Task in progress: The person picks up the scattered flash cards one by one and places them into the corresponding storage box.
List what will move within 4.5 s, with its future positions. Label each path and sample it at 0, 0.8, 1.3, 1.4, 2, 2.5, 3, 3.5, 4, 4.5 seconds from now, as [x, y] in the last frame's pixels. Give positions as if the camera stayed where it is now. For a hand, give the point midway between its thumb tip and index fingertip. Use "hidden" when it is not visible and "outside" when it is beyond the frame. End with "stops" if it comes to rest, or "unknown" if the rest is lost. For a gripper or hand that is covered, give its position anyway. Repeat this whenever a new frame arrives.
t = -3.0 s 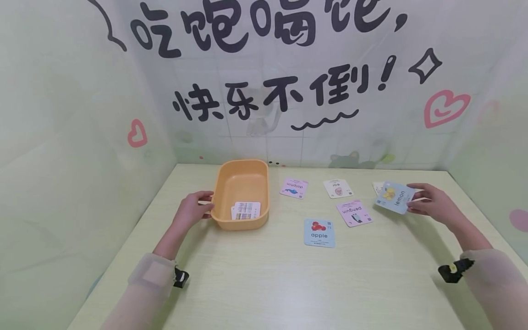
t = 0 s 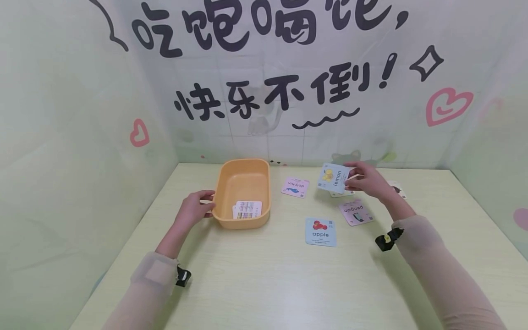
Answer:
blue lemon flash card: [334, 178] [316, 175] [304, 172] [301, 172] [285, 174] [270, 178] [258, 186] [254, 191] [252, 194] [251, 195]
right hand: [336, 174] [319, 170] [306, 168] [303, 168] [288, 168] [272, 172] [260, 180] [255, 184] [253, 187] [251, 188]

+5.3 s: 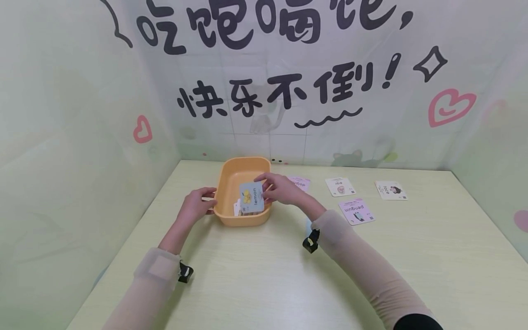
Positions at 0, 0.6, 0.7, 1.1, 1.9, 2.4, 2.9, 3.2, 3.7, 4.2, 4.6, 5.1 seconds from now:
right hand: [250, 189] [250, 191] [250, 192] [251, 193] [255, 192] [261, 192] [269, 192] [275, 192] [290, 193] [306, 193] [318, 193] [333, 192]

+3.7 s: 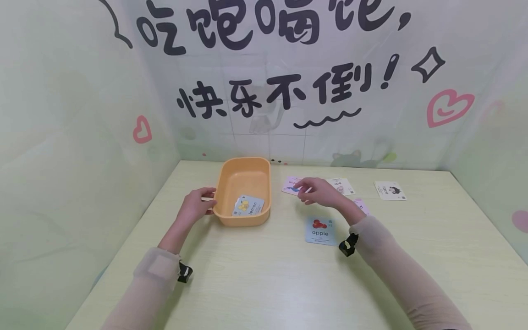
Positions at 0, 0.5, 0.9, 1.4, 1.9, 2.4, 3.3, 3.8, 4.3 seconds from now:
right hand: [290, 193] [305, 193] [317, 193] [333, 192] [347, 189] [363, 189] [383, 190] [388, 189] [389, 187]

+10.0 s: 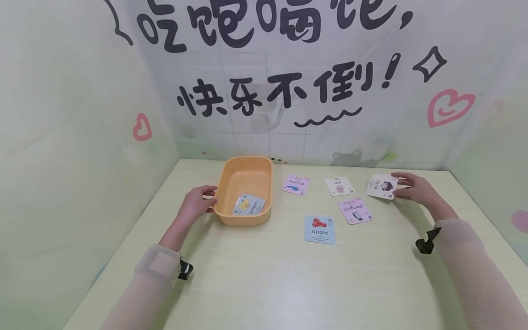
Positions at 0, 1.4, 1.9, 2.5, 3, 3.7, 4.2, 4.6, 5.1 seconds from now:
white face flash card: [382, 186] [366, 180] [361, 179] [351, 178] [338, 173] [323, 173] [314, 174] [311, 175] [303, 176]
right hand: [385, 183] [369, 177] [363, 176] [354, 173] [340, 169] [325, 168] [316, 169] [312, 170] [304, 170]

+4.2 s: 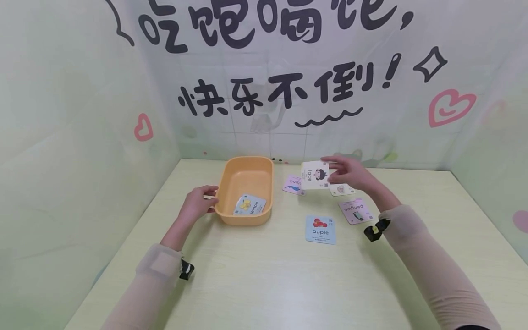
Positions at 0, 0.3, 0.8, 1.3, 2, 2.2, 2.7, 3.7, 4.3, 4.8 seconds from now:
white face flash card: [315, 174] [311, 175] [303, 176] [294, 177] [278, 178] [275, 180] [265, 186] [255, 202] [260, 205] [260, 206]
orange plastic storage box: [246, 190] [246, 190] [246, 190] [246, 190] [246, 190] [246, 190] [246, 190] [248, 192] [251, 197] [253, 198]
right hand: [317, 169] [313, 170] [305, 170] [296, 170] [280, 172] [276, 173] [265, 179] [253, 194] [259, 194] [263, 199]

